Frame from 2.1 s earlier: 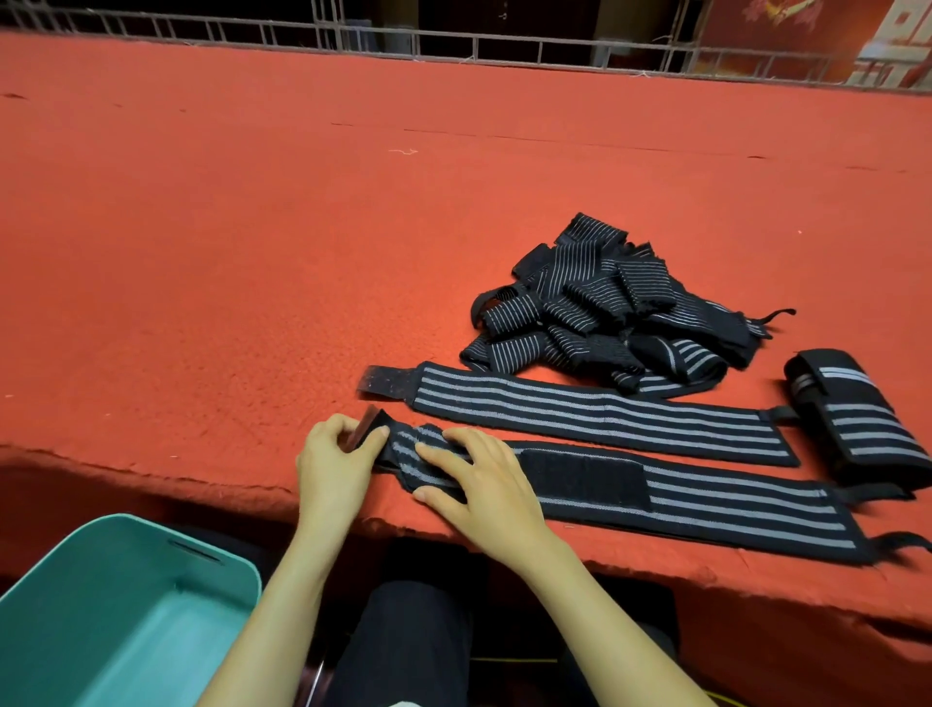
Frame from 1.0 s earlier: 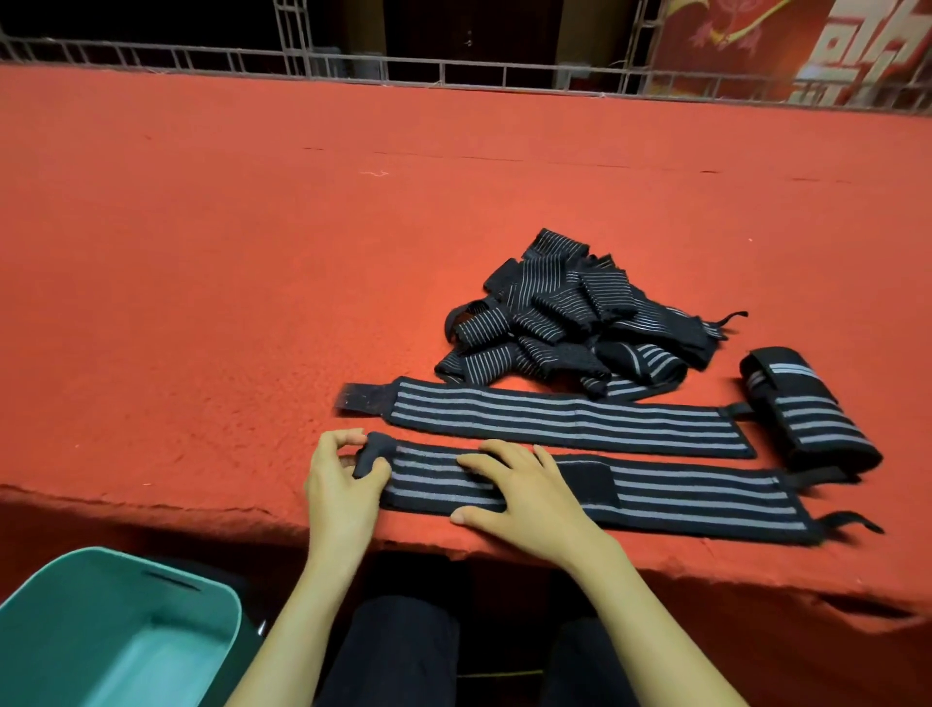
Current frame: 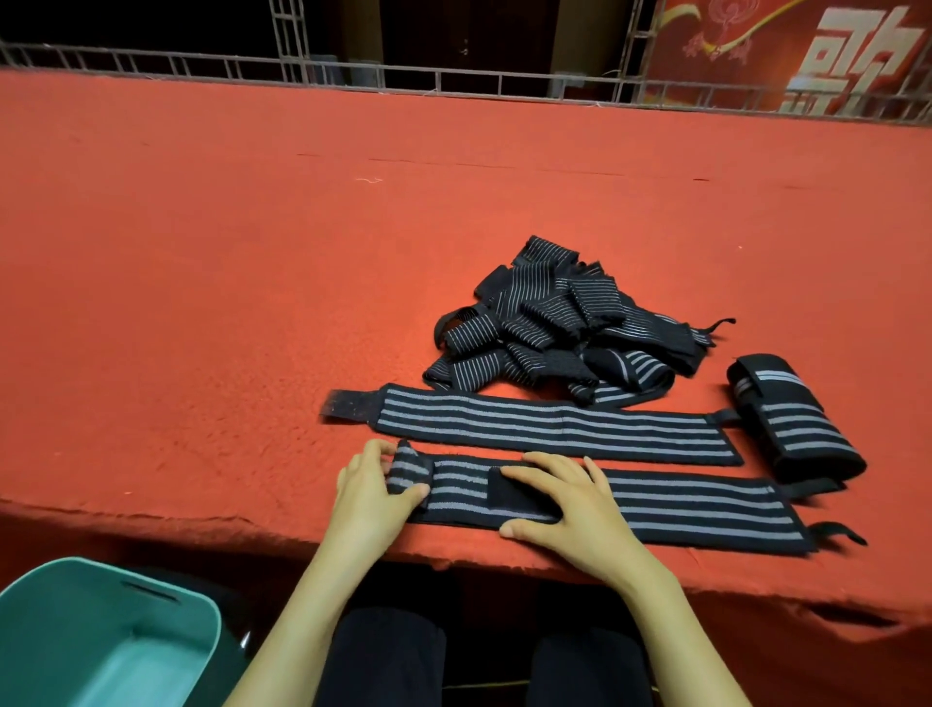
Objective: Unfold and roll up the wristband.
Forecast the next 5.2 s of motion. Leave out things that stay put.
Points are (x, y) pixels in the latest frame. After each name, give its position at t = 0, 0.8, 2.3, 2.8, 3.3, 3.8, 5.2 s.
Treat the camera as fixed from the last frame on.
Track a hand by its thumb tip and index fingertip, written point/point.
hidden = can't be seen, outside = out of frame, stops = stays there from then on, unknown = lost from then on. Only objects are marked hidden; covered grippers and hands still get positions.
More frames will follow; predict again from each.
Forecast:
black wristband with wide grey stripes: (604, 500) (569, 496) (543, 491) (556, 497) (553, 492) (489, 484) (471, 488)
left hand: (423, 482)/(401, 448) (405, 485)/(412, 449) (444, 477)/(442, 435) (453, 477)/(449, 445) (472, 474)/(434, 440) (420, 480)/(408, 436) (427, 471)/(393, 444)
right hand: (499, 537)/(498, 464) (485, 522)/(487, 460) (511, 524)/(519, 467) (541, 528)/(543, 471) (540, 526)/(542, 469) (543, 527)/(532, 467) (527, 531)/(528, 471)

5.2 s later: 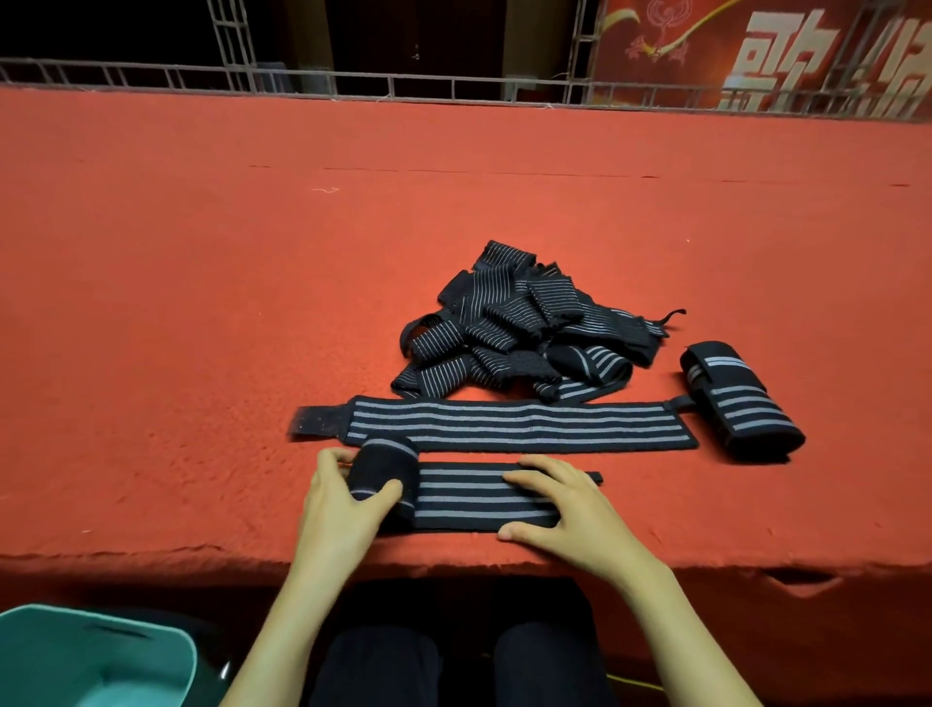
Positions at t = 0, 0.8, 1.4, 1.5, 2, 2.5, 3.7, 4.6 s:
black wristband with wide grey stripes: (444, 493) (474, 491) (476, 478) (472, 477) (425, 464) (492, 477) (711, 473) (776, 475)
left hand: (399, 481)/(364, 456) (480, 477)/(475, 456) (482, 481)/(450, 455) (478, 480)/(448, 453) (437, 474)/(400, 431) (488, 472)/(461, 444) (707, 498)/(696, 436) (791, 479)/(745, 440)
right hand: (500, 530)/(499, 471) (493, 526)/(495, 467) (496, 527)/(499, 464) (492, 527)/(499, 465) (501, 506)/(498, 482) (522, 468)/(512, 473) (729, 500)/(724, 429) (806, 440)/(813, 455)

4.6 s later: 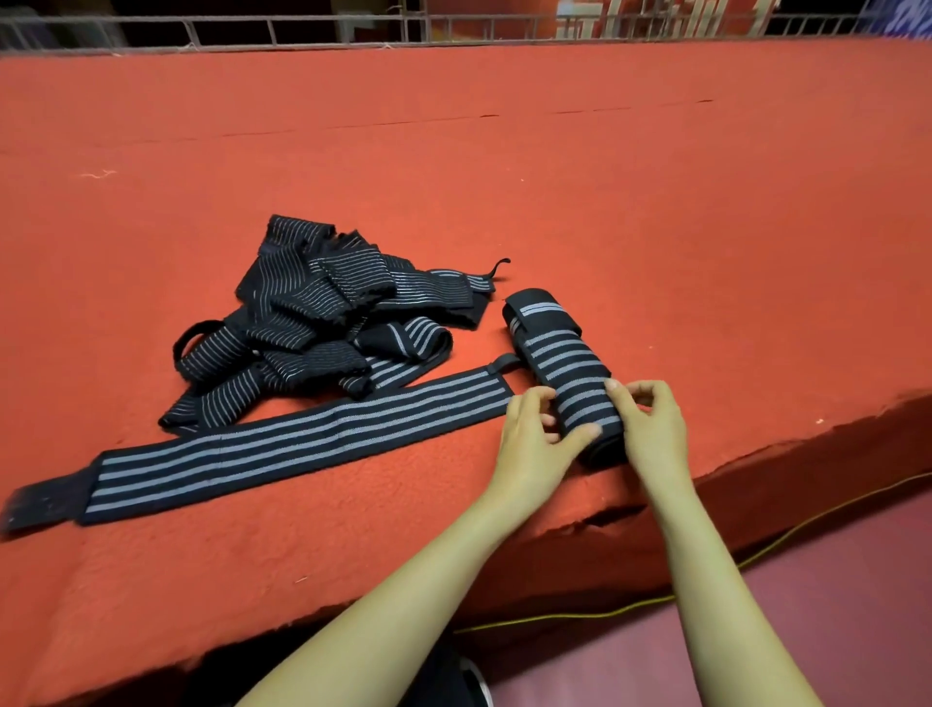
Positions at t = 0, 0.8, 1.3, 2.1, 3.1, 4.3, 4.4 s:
black wristband with wide grey stripes: (594, 418) (608, 405) stops
black pinstriped wristband: (313, 302) (313, 302) (313, 302) (339, 305) (185, 263) (298, 515) (306, 514)
left hand: (596, 427)/(557, 393) (473, 438)/(470, 411) (287, 449)/(283, 432) (328, 324)/(321, 317) (118, 212)/(99, 202) (71, 578)/(107, 542) (77, 580)/(102, 536)
right hand: (610, 380)/(619, 392) (513, 404)/(525, 384) (332, 428)/(338, 410) (360, 291)/(366, 296) (221, 328)/(229, 251) (401, 456)/(431, 414) (408, 455)/(423, 408)

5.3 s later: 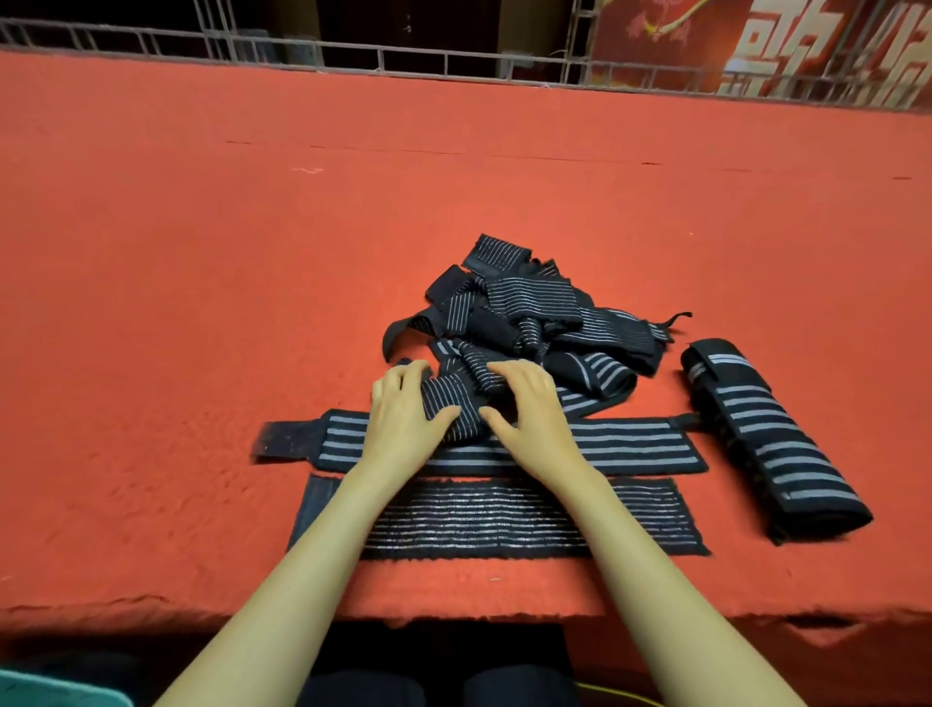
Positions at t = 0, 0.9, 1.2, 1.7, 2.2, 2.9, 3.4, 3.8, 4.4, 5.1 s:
black pinstriped wristband with velcro patch: (457, 404) (426, 375) (476, 387) (503, 418) (498, 449) (489, 450) (504, 471) (507, 423) (484, 435) (492, 485)
left hand: (455, 402)/(425, 359) (391, 358)/(403, 355) (463, 400)/(464, 388) (480, 399)/(489, 357) (489, 362)/(475, 376) (438, 357)/(419, 345) (509, 414)/(509, 420) (407, 386)/(410, 382) (326, 428)/(326, 420) (308, 470)/(302, 445)
right hand: (483, 407)/(490, 367) (495, 361)/(492, 352) (484, 387)/(504, 340) (562, 378)/(556, 328) (529, 378)/(555, 320) (554, 369)/(556, 329) (541, 393)/(538, 344) (582, 388)/(563, 333) (651, 419)/(632, 385) (675, 454)/(694, 430)

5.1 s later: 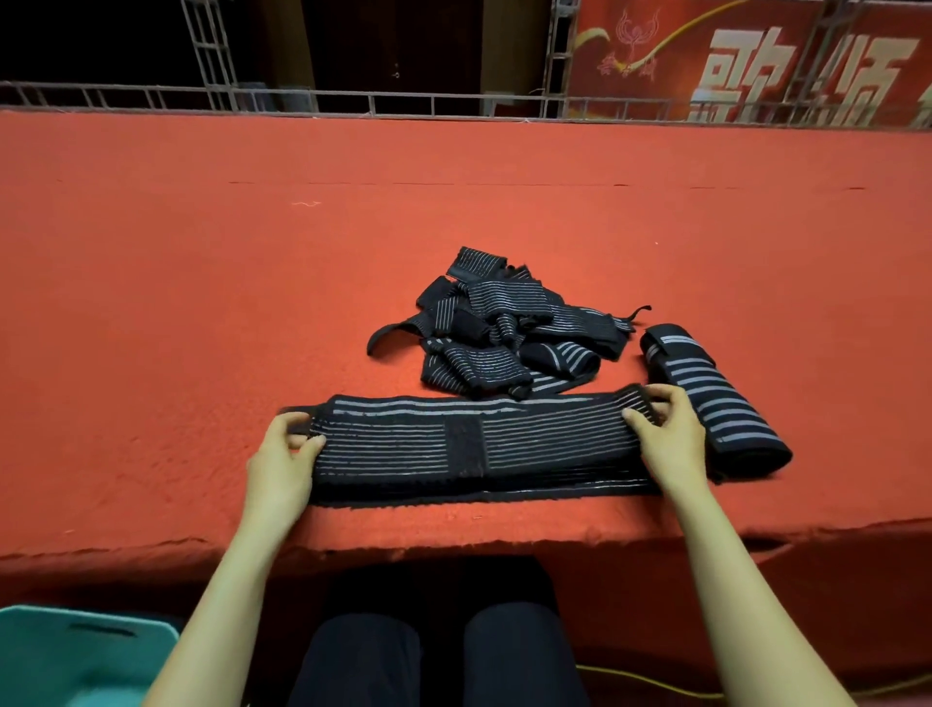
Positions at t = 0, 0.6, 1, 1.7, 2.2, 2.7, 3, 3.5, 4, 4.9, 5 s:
black pinstriped wristband with velcro patch: (473, 445) (472, 468) (482, 467) (485, 471) (493, 471) (504, 470) (502, 469) (516, 468) (515, 467) (472, 475) (473, 474)
left hand: (318, 435)/(312, 417) (327, 453)/(320, 439) (327, 458)/(320, 447) (328, 474)/(310, 468) (326, 470)/(321, 464) (342, 479)/(355, 461) (348, 470)/(336, 457) (390, 461)/(391, 461) (394, 471)/(382, 453) (361, 485)/(360, 460) (363, 485)/(355, 456)
right hand: (626, 411)/(641, 392) (628, 462)/(636, 416) (444, 464)/(447, 439) (386, 487)/(392, 443) (401, 486)/(371, 457) (421, 497)/(411, 474) (426, 499)/(429, 480) (437, 504)/(447, 475) (467, 504)/(473, 472) (460, 508)/(457, 458) (458, 508)/(453, 450)

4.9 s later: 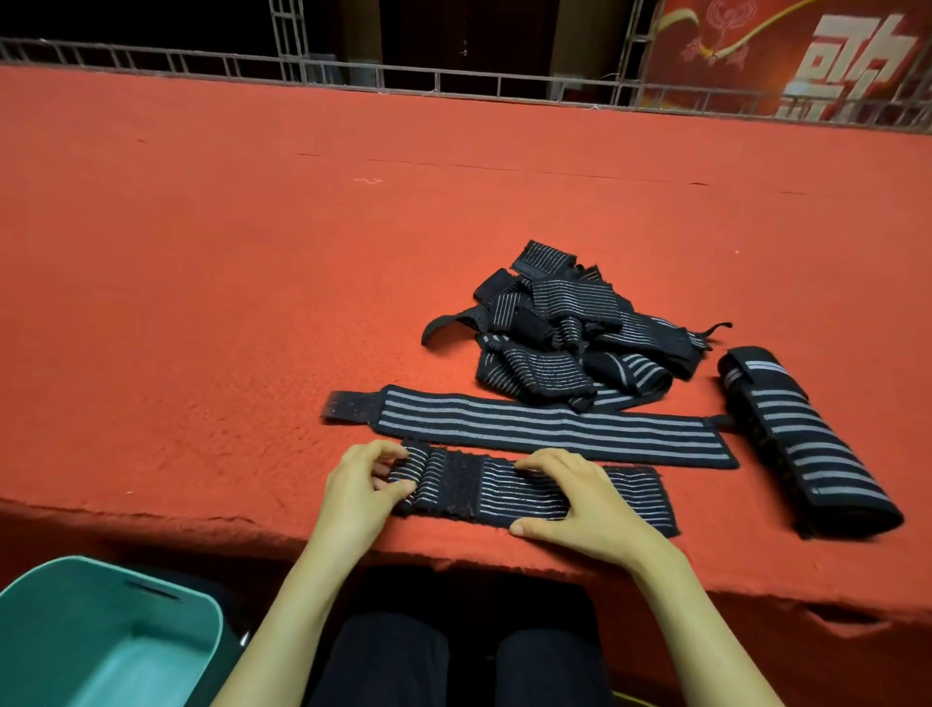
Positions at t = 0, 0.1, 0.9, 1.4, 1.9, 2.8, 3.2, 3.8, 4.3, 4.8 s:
black pinstriped wristband with velcro patch: (527, 491) (527, 490) (539, 493) (537, 494) (547, 493) (561, 494) (548, 491) (489, 477) (511, 484) (511, 483)
left hand: (409, 485)/(411, 459) (411, 484)/(405, 453) (473, 466)/(469, 460) (460, 492)/(445, 457) (459, 469)/(447, 463) (496, 467)/(510, 471) (495, 475)/(471, 452) (428, 462)/(413, 449) (456, 480)/(469, 455) (486, 481)/(466, 451)
right hand: (513, 527)/(512, 470) (510, 526)/(508, 461) (541, 532)/(541, 485) (611, 498)/(625, 474) (654, 496)/(669, 479) (639, 490)/(649, 472) (637, 492)/(646, 470) (561, 470)/(570, 450) (568, 481)/(578, 458) (570, 485)/(576, 461)

